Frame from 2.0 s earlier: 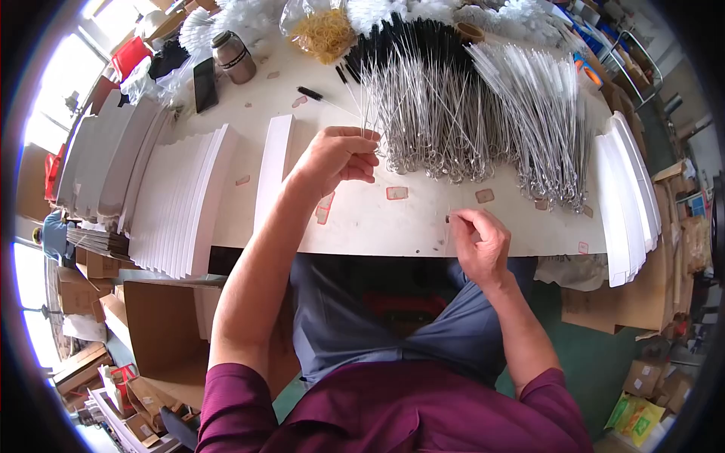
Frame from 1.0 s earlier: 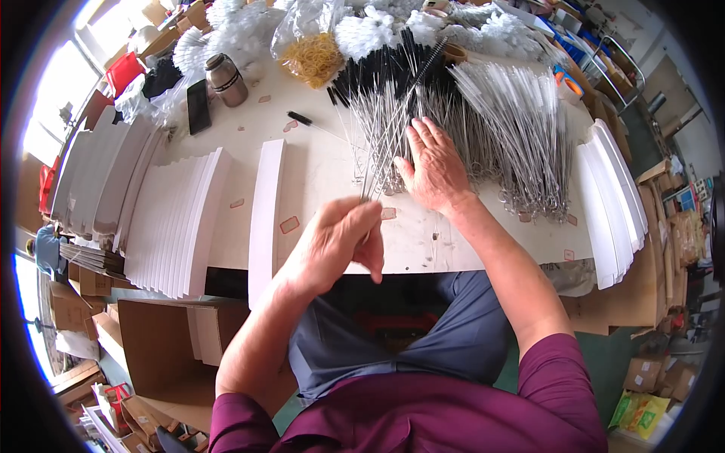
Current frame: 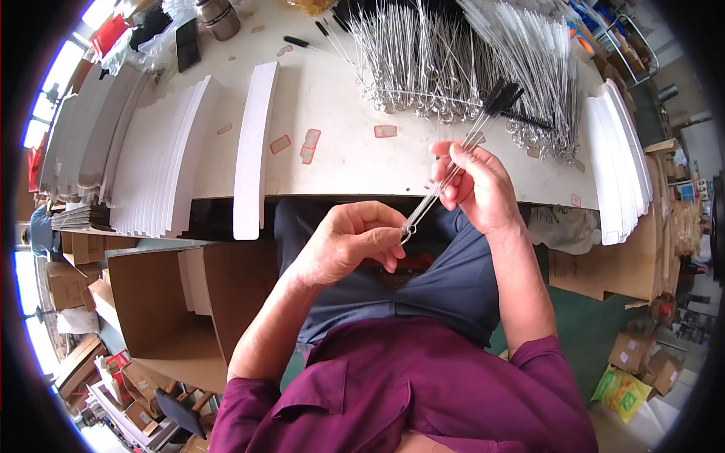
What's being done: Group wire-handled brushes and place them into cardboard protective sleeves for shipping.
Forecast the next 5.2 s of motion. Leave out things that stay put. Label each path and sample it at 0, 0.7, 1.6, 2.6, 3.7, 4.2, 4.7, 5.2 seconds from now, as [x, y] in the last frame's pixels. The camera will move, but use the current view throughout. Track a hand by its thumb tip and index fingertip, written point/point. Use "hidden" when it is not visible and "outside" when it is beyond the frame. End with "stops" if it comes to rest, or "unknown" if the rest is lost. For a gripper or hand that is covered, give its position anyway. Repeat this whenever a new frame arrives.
bunch of black-bristled wire brushes: [462, 156] [465, 173] [492, 166] [473, 187] [497, 182] [540, 175] [566, 173] [566, 164]
left hand: [394, 225]/[403, 225] [387, 64]/[378, 74] [410, 199]/[422, 195] [390, 171]/[404, 176] [426, 201]/[419, 221] [456, 233]/[454, 242] [503, 176]/[495, 179] [523, 143]/[517, 133]
right hand: [460, 145]/[436, 150] [458, 186]/[442, 198] [511, 151]/[488, 145] [491, 183]/[471, 167] [506, 173]/[479, 167] [545, 170]/[522, 160] [572, 161]/[557, 155] [566, 159]/[549, 156]

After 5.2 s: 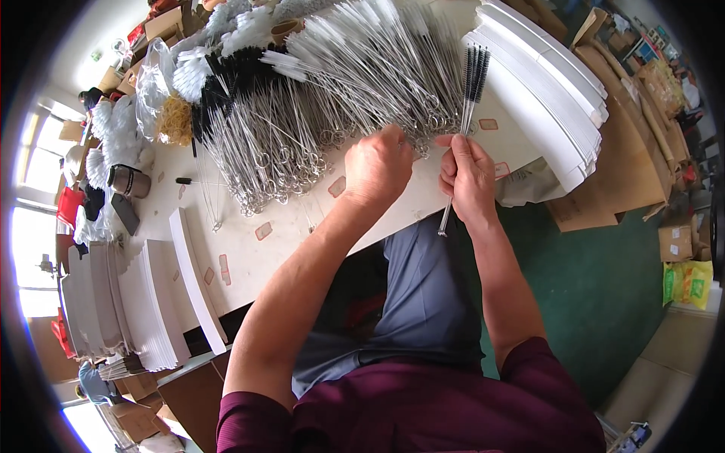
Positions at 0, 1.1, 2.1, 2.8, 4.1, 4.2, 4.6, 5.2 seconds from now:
bunch of black-bristled wire brushes: [463, 138] [462, 140] [382, 108] [312, 246] [305, 293] [300, 301] [317, 316] [325, 322]
bunch of white-bristled wire brushes: hidden [338, 98] [229, 172] [299, 263] [312, 297] [307, 305] [325, 319] [333, 325]
long white cardboard sleeve: [193, 283] [193, 283] [193, 283] [193, 283] [206, 284] [216, 291] [197, 289] [183, 292]
left hand: [406, 148]/[397, 140] [384, 162]/[378, 166] [104, 107]/[138, 95] [214, 207]/[217, 213] [205, 289]/[227, 281] [208, 288]/[230, 272] [198, 281]/[212, 266] [183, 284]/[197, 267]
right hand: [459, 134]/[438, 143] [459, 134]/[438, 145] [375, 89]/[362, 113] [322, 253]/[316, 274] [309, 304]/[326, 321] [302, 311]/[321, 326] [316, 325]/[341, 338] [330, 331]/[355, 350]

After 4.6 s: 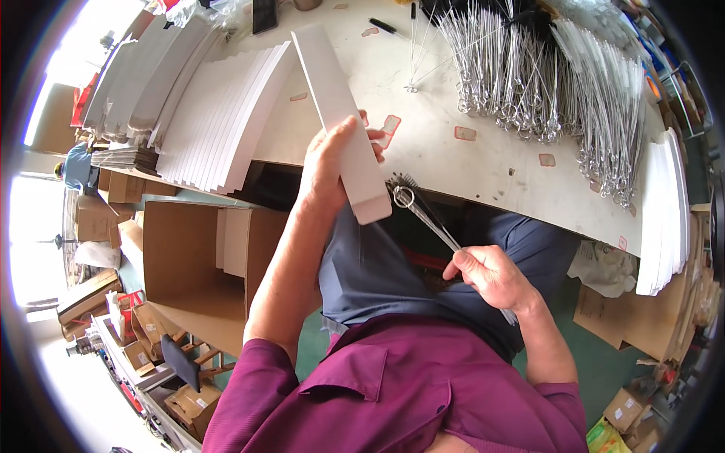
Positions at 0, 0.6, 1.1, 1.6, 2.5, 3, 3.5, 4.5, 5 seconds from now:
bunch of black-bristled wire brushes: [453, 243] [456, 253] [443, 249] [439, 225] hidden hidden hidden hidden hidden
bunch of white-bristled wire brushes: [459, 251] [463, 262] [449, 256] [447, 232] [486, 235] [483, 244] [469, 231] [458, 239] hidden
long white cardboard sleeve: [342, 125] [319, 114] [331, 123] [344, 133] [390, 191] [383, 254] [389, 255] [393, 262] [393, 266]
left hand: [352, 118]/[365, 117] [328, 107]/[346, 106] [344, 119]/[370, 120] [354, 131]/[384, 135] [427, 264]/[423, 245] [429, 268]/[437, 237] [425, 259]/[427, 227] [427, 264]/[424, 235] [432, 267]/[425, 242]
right hand: [454, 252]/[452, 278] [461, 266]/[459, 297] [449, 257]/[446, 289] [436, 241]/[436, 242] [464, 246]/[462, 230] [466, 254]/[465, 235] [479, 237]/[476, 227] [475, 231]/[466, 232] [451, 245]/[458, 221]

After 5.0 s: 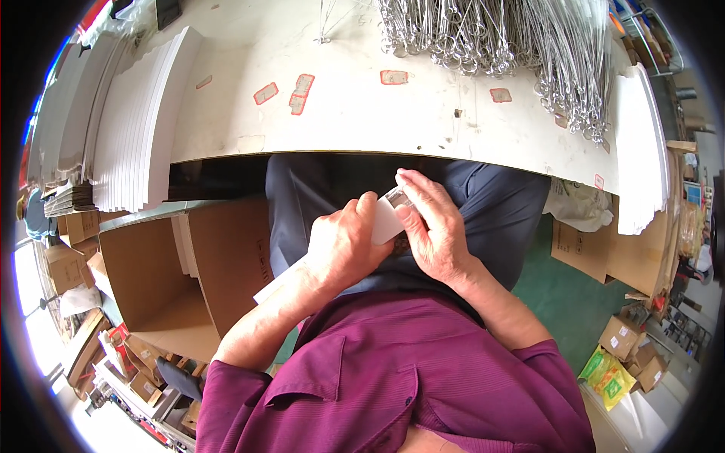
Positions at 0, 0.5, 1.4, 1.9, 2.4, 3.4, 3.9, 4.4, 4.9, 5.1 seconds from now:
long white cardboard sleeve: [338, 243] [400, 213] [598, 326] [606, 330] [478, 242] [383, 238] [377, 238] [379, 238] [367, 233] [361, 231]
left hand: [386, 233]/[372, 206] [393, 232]/[378, 201] [401, 228]/[391, 184] [411, 229]/[403, 204] [396, 233]/[387, 202] [404, 241]/[385, 202] [398, 236]/[378, 198] [400, 243]/[381, 210] [388, 233]/[371, 201] [384, 232]/[369, 201]
right hand: [401, 207]/[405, 178] [397, 227]/[407, 187] [403, 223]/[390, 209] [402, 220]/[388, 208] [415, 225]/[405, 203] [404, 226]/[400, 207] [387, 220]/[390, 215] [395, 212]/[400, 220] [380, 234]/[383, 201] [379, 233]/[379, 202]

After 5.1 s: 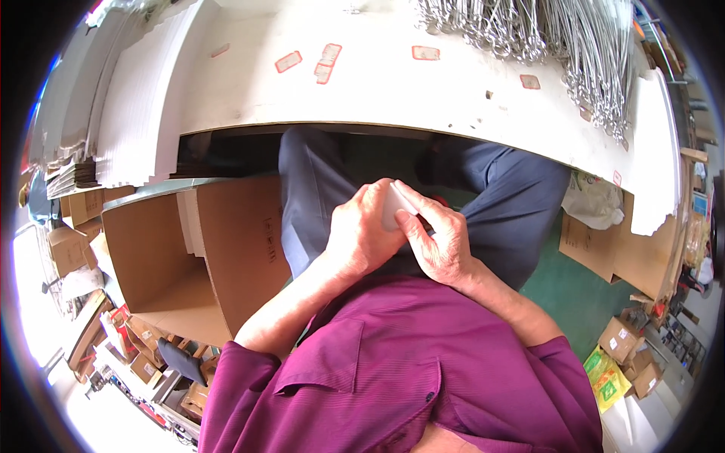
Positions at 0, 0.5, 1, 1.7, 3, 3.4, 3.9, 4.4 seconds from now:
long white cardboard sleeve: [390, 213] [333, 224] hidden hidden hidden hidden hidden hidden
long white cardboard sleeve: [648, 154] [648, 154] [648, 154] [646, 163] [460, 117] [412, 139] [394, 125] [386, 132]
left hand: [406, 216]/[391, 184] [351, 216]/[347, 203] [193, 67]/[191, 68] [289, 78]/[282, 63] [422, 163]/[443, 113] [422, 172]/[445, 108] [395, 141]/[409, 87] [409, 141]/[406, 96]
right hand: [402, 216]/[404, 185] [445, 151]/[440, 132] [462, 107]/[461, 105] [625, 197]/[646, 191] [498, 171]/[511, 140] [445, 169]/[455, 143] [464, 143]/[483, 116] [430, 147]/[455, 122]

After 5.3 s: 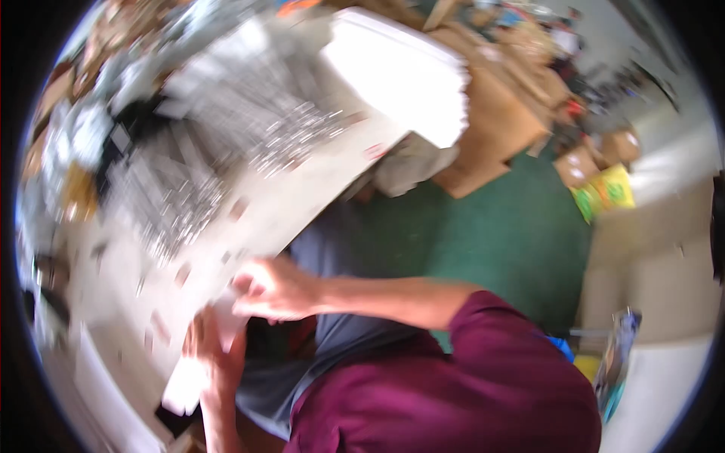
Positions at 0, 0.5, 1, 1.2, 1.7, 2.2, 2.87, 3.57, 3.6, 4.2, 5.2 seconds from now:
long white cardboard sleeve: [213, 340] [222, 331] [215, 327] [206, 319] [206, 298] [218, 300] [234, 358] [248, 344] [249, 344] [259, 343] [262, 352]
left hand: [238, 326]/[211, 302] [254, 320]/[227, 287] [243, 328]/[214, 297] [230, 327]/[197, 296] [223, 304]/[195, 284] [228, 327]/[184, 306] [262, 348]/[234, 323] [271, 338]/[236, 327] [273, 338]/[237, 327] [282, 336]/[240, 315] [284, 339]/[239, 326]
right hand: [241, 302]/[238, 284] [263, 308]/[231, 280] [253, 305]/[224, 279] [249, 295]/[221, 272] [249, 271]/[222, 253] [261, 276]/[233, 244] [270, 301]/[247, 295] [264, 316]/[248, 296] [263, 316]/[247, 296] [266, 329]/[272, 329] [258, 334]/[260, 330]

